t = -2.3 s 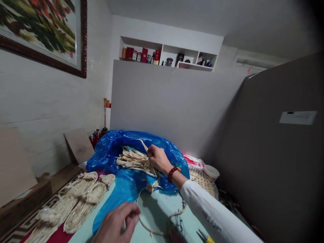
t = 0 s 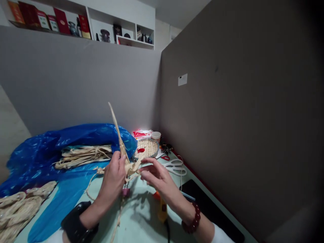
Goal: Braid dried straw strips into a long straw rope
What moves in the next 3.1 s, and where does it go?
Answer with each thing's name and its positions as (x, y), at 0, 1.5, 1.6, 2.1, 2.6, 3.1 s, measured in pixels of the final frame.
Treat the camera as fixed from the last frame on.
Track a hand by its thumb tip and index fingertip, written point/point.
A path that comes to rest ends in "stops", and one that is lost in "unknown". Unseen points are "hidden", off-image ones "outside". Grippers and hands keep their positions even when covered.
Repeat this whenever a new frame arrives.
dried straw strip: (129, 166) (139, 165) (140, 165) (135, 177) (142, 180) (133, 174)
left hand: (129, 157)/(128, 162) (132, 151)/(133, 152) (132, 151)/(133, 152) (139, 157)/(138, 160) (155, 181)/(148, 177) (144, 172)/(142, 172)
right hand: (141, 174)/(140, 164) (158, 162)/(162, 162) (156, 164)/(160, 160) (165, 159)/(166, 159) (167, 155)/(167, 157) (174, 151)/(172, 156)

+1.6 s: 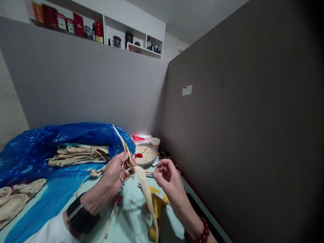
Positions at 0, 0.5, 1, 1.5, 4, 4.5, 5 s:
dried straw strip: (137, 171) (131, 183) (138, 188) (129, 180) (91, 180) (113, 185) hidden
left hand: (131, 155)/(132, 156) (138, 162)/(136, 166) (151, 190)/(144, 186) (141, 179)/(139, 179) (88, 195)/(101, 177) (135, 187)/(129, 194) unknown
right hand: (153, 171)/(159, 168) (164, 168)/(165, 168) (166, 164)/(166, 166) (174, 160)/(171, 165) (186, 160)/(185, 151) (138, 195)/(141, 210) (193, 165)/(185, 175)

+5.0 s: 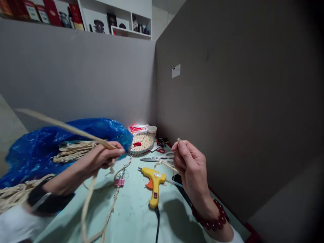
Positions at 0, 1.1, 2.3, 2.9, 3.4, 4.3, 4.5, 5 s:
dried straw strip: hidden (175, 179) (176, 169) (168, 165) (168, 166) (242, 178) (215, 157) (190, 168)
split straw strip: hidden hidden hidden hidden hidden hidden (138, 147) (174, 155)
right hand: (180, 143)/(173, 153) (166, 171)/(168, 173) (173, 157)/(176, 165) (166, 160)/(168, 163) (169, 161)/(169, 163) (248, 150)/(243, 153) (212, 145)/(209, 148) (191, 141)/(184, 136)

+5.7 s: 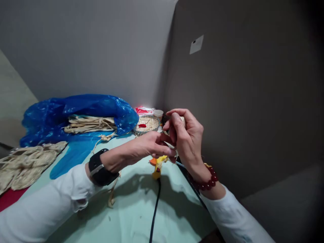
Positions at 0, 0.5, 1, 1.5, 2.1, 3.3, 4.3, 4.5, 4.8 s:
braided straw rope: (114, 186) (114, 186) (114, 186) (114, 186) (114, 186) (114, 186) (120, 159) stops
dried straw strip: (170, 145) (133, 155) (176, 157) (186, 173) (188, 171) (132, 145) (122, 167) (124, 166) (125, 163)
left hand: (173, 155)/(178, 155) (127, 158)/(123, 170) (161, 168)/(156, 178) (175, 167)/(171, 177) (178, 163)/(178, 171) (108, 162)/(106, 169) (122, 170)/(120, 175) (122, 172)/(121, 176) (124, 170)/(119, 176)
right hand: (175, 114)/(167, 116) (152, 127)/(145, 126) (187, 129)/(181, 130) (186, 147)/(183, 149) (181, 146)/(183, 146) (131, 139)/(130, 150) (119, 167)/(122, 175) (120, 169)/(123, 174) (121, 168)/(125, 171)

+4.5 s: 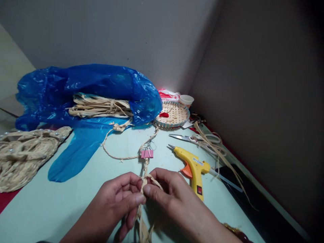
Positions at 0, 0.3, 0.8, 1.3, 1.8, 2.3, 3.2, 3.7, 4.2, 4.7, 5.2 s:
braided straw rope: (145, 169) (146, 167) (148, 168) (140, 179) (140, 181) (140, 181) (139, 183) (141, 182) (141, 181) (141, 181) (140, 186)
dried straw strip: (149, 180) (151, 175) (153, 174) (148, 197) (149, 215) (144, 214) (139, 225) (141, 217) (143, 228) (142, 232) (144, 236)
left hand: (148, 191)/(145, 195) (152, 190)/(142, 195) (152, 194)/(147, 199) (146, 213)/(139, 221) (144, 213)/(139, 224) (142, 207)/(139, 219) (144, 220)/(143, 220) (141, 218)/(149, 211) (147, 214)/(144, 220) (148, 215)/(142, 224) (150, 222)/(135, 228)
right hand: (145, 185)/(149, 194) (146, 184)/(151, 190) (147, 182)/(153, 191) (140, 204)/(150, 207) (149, 214)/(151, 232) (152, 216)/(151, 218) (148, 227)/(141, 223) unknown

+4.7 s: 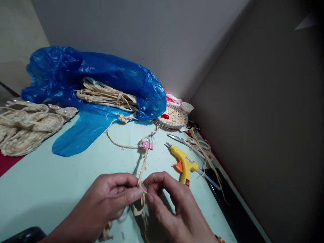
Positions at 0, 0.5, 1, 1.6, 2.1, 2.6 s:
left hand: (148, 189)/(141, 198) (150, 195)/(135, 199) (147, 190)/(138, 197) (147, 199)/(133, 200) (145, 191)/(141, 198) unknown
right hand: (149, 196)/(146, 189) (150, 193)/(152, 193) (143, 197)/(147, 198) (143, 198)/(146, 206) (152, 210)/(145, 216) (139, 214)/(136, 212)

